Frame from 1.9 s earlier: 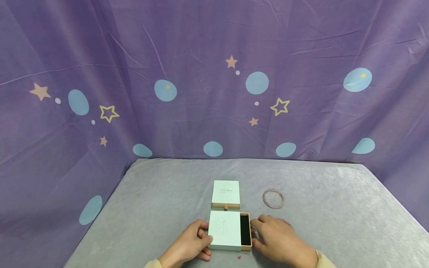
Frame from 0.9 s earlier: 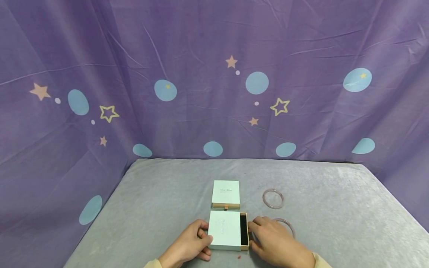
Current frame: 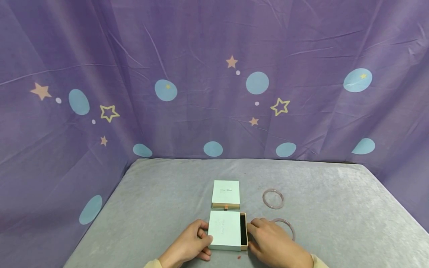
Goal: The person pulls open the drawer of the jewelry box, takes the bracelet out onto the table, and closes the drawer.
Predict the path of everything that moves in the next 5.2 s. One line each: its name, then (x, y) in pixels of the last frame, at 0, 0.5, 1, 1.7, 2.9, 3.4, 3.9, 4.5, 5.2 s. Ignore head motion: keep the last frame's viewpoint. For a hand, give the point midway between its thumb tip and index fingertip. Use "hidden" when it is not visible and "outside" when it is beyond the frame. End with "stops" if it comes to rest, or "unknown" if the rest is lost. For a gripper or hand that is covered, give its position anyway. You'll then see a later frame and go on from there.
right hand: (244, 240) (243, 240) (242, 240) (239, 242) (237, 242) (236, 241) (237, 235) (230, 224) (230, 224)

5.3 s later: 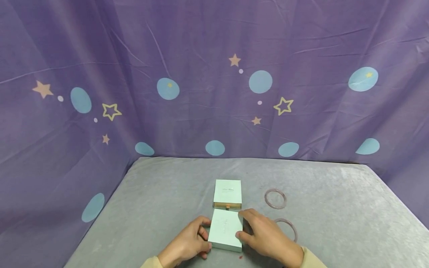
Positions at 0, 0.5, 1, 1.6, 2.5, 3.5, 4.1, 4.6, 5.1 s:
left hand: (207, 237) (207, 236) (207, 233) (208, 231) (208, 228) (207, 224) (207, 226) stops
right hand: (232, 223) (233, 224) (234, 225) (234, 227) (233, 229) (234, 234) stops

